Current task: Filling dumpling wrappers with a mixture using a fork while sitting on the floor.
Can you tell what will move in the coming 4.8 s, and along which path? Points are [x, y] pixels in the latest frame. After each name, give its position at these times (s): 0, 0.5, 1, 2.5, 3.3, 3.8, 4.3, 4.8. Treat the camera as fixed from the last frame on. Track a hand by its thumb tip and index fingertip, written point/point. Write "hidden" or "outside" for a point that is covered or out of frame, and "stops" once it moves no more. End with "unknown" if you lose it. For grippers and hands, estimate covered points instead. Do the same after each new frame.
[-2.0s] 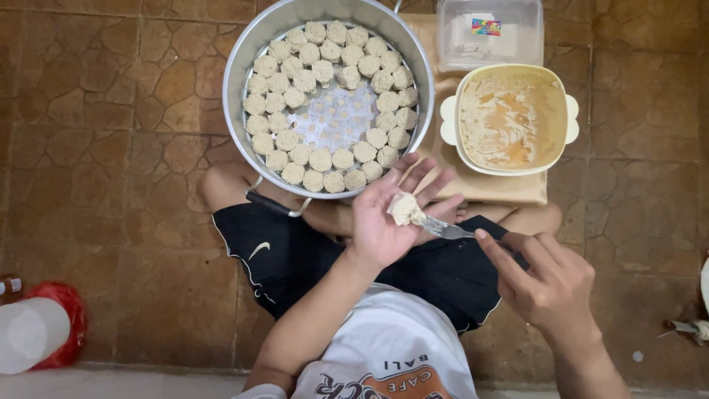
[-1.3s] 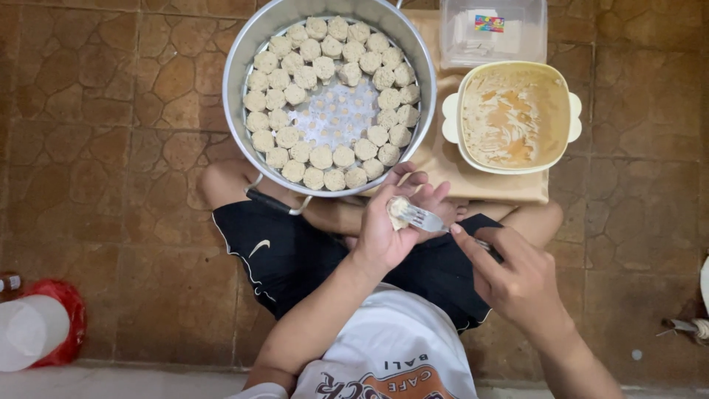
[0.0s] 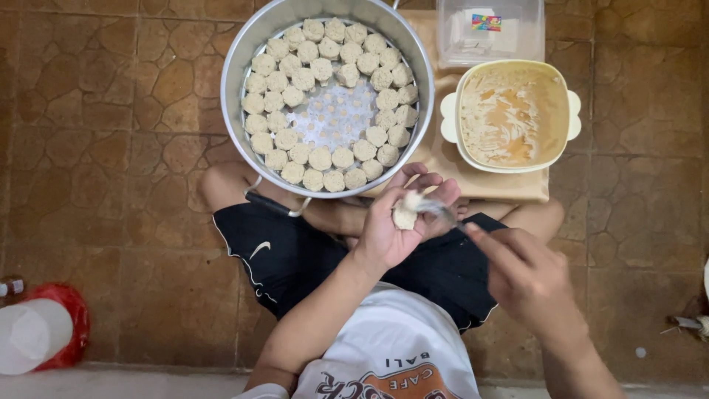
metal fork: [458, 224] [466, 230] [468, 230] [469, 238] [460, 237] [469, 233] [511, 208] [561, 187]
filled dumpling: [404, 215] [406, 210] [406, 213] [401, 214] [404, 217] [408, 215] [401, 212] [431, 210]
left hand: [407, 185]/[420, 167] [403, 174]/[425, 168] [407, 182]/[421, 164] [410, 189]/[420, 165] [414, 194]/[423, 168] [409, 180]/[426, 171] [398, 179]/[418, 170] [434, 181]/[451, 173]
right hand: [496, 252]/[473, 224] [499, 247]/[478, 226] [500, 258]/[478, 230] [509, 261]/[479, 230] [495, 252]/[473, 229] [510, 248]/[493, 228] [547, 225]/[532, 214] [581, 207]/[567, 194]

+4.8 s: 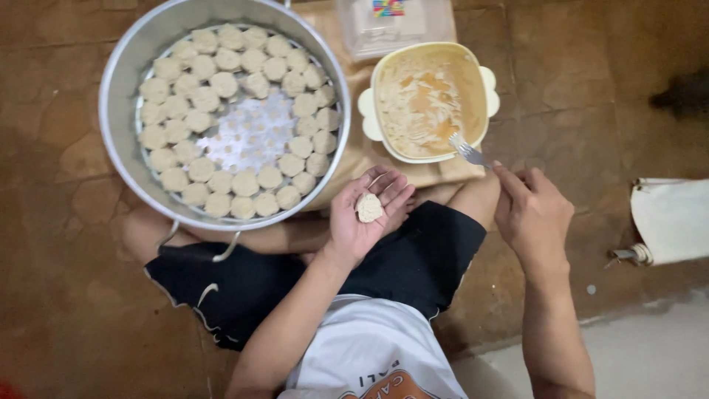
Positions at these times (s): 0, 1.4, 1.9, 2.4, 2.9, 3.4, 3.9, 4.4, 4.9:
metal fork: [486, 164] [489, 146] [483, 165] [489, 166] [497, 166] [501, 166] [504, 169] [474, 182] [425, 194]
filled dumpling: [369, 208] [380, 187] [384, 186] [384, 183] [384, 181] [382, 182] [381, 183] [384, 184] [368, 196]
left hand: [366, 178]/[381, 166] [381, 161]/[395, 137] [384, 161]/[395, 136] [384, 158]/[387, 131] [383, 158]/[387, 130] [380, 158]/[386, 131] [379, 158]/[385, 132] [382, 156]/[394, 132] [369, 169]/[383, 134]
right hand: [507, 182]/[493, 170] [519, 169]/[504, 163] [504, 185]/[488, 167] [512, 183]/[495, 167] [513, 179]/[501, 164] [519, 178]/[505, 164] [524, 180]/[508, 168] [504, 196]/[484, 185] [461, 193]/[432, 190]

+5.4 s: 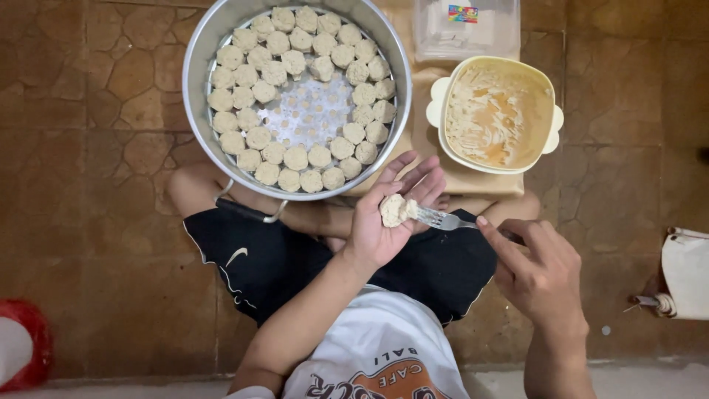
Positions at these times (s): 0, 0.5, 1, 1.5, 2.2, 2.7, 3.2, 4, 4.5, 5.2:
metal fork: [465, 225] [451, 230] [447, 217] [458, 215] [443, 216] [453, 229] [456, 232] [456, 229] [454, 234] [467, 241]
left hand: [399, 182]/[413, 154] [390, 191]/[405, 157] [386, 187]/[398, 155] [386, 183]/[394, 151] [384, 174]/[398, 153] [391, 185]/[400, 158] [392, 198]/[398, 164] [405, 193]/[411, 166] [395, 194]/[396, 163] [404, 200]/[407, 175]
right hand: [502, 247]/[480, 219] [506, 238]/[490, 227] [489, 228]/[467, 210] [496, 227]/[482, 208] [481, 252]/[464, 227] [489, 255]/[472, 235] [521, 256]/[497, 237] [499, 268]/[477, 244] [498, 274]/[487, 260] [510, 261]/[497, 254]

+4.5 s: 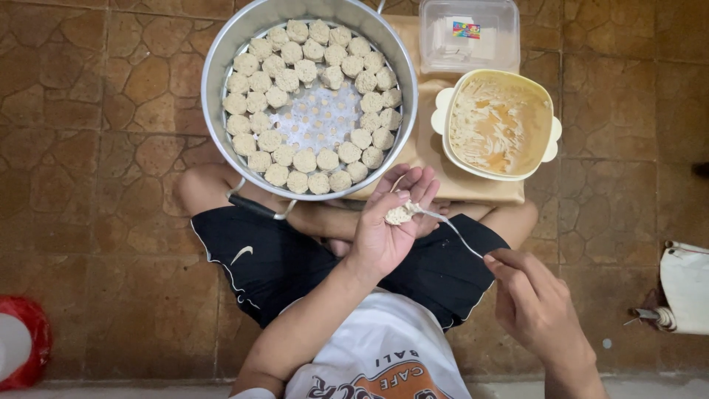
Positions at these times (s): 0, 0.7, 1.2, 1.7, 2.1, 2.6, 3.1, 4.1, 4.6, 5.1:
metal fork: [461, 237] [474, 244] [476, 242] [481, 240] [478, 236] [467, 236] [483, 257] [486, 240] [473, 242] [482, 238]
filled dumpling: [399, 214] [405, 218] [413, 215] [413, 217] [413, 211] [410, 216] [407, 216] [416, 212] [404, 211] [405, 211]
left hand: [404, 197]/[406, 167] [413, 203]/[416, 178] [407, 197]/[428, 178] [424, 208]/[430, 183] [412, 192]/[428, 175] [416, 200]/[422, 178] [410, 197]/[417, 179] [432, 210]/[443, 184] [417, 204]/[419, 190] [387, 185]/[416, 189]
right hand: [505, 277]/[495, 261] [517, 264]/[504, 255] [539, 265]/[517, 247] [532, 270]/[507, 244] [522, 264]/[506, 242] [510, 272]/[496, 251] [528, 275]/[510, 263] [531, 267]/[512, 245] [524, 277]/[503, 254] [525, 267]/[509, 248]

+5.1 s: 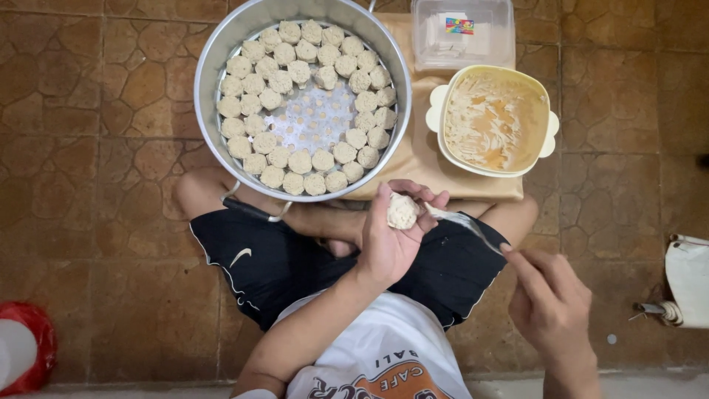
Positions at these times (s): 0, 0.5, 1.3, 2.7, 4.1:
metal fork: [481, 236] [475, 245] [479, 236] [451, 231] [457, 229]
left hand: [383, 185]/[412, 189] [402, 196]/[412, 182] [405, 195]/[416, 178] [399, 192]/[407, 180] [394, 184]/[411, 168]
right hand: [525, 265]/[508, 247] [515, 266]/[488, 243] [516, 259]/[492, 234] [491, 254]/[464, 229] [493, 249]/[471, 226]

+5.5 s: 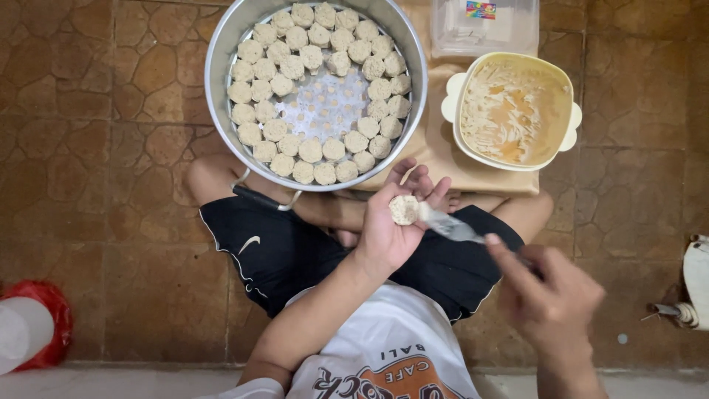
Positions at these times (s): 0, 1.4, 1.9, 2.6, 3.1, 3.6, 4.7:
metal fork: [479, 238] [493, 237] [486, 240] [470, 231] [460, 230] [471, 231] [480, 238]
left hand: [410, 188]/[409, 161] [409, 179]/[411, 162] [409, 184]/[411, 165] [417, 190]/[425, 174] [417, 190]/[425, 174] [414, 189]/[422, 171] [412, 184]/[417, 163]
right hand: [517, 258]/[493, 237] [532, 260]/[510, 237] [524, 258]/[500, 236] [506, 253]/[483, 229] [499, 258]/[472, 228] [506, 254]/[484, 230] [517, 258]/[493, 238]

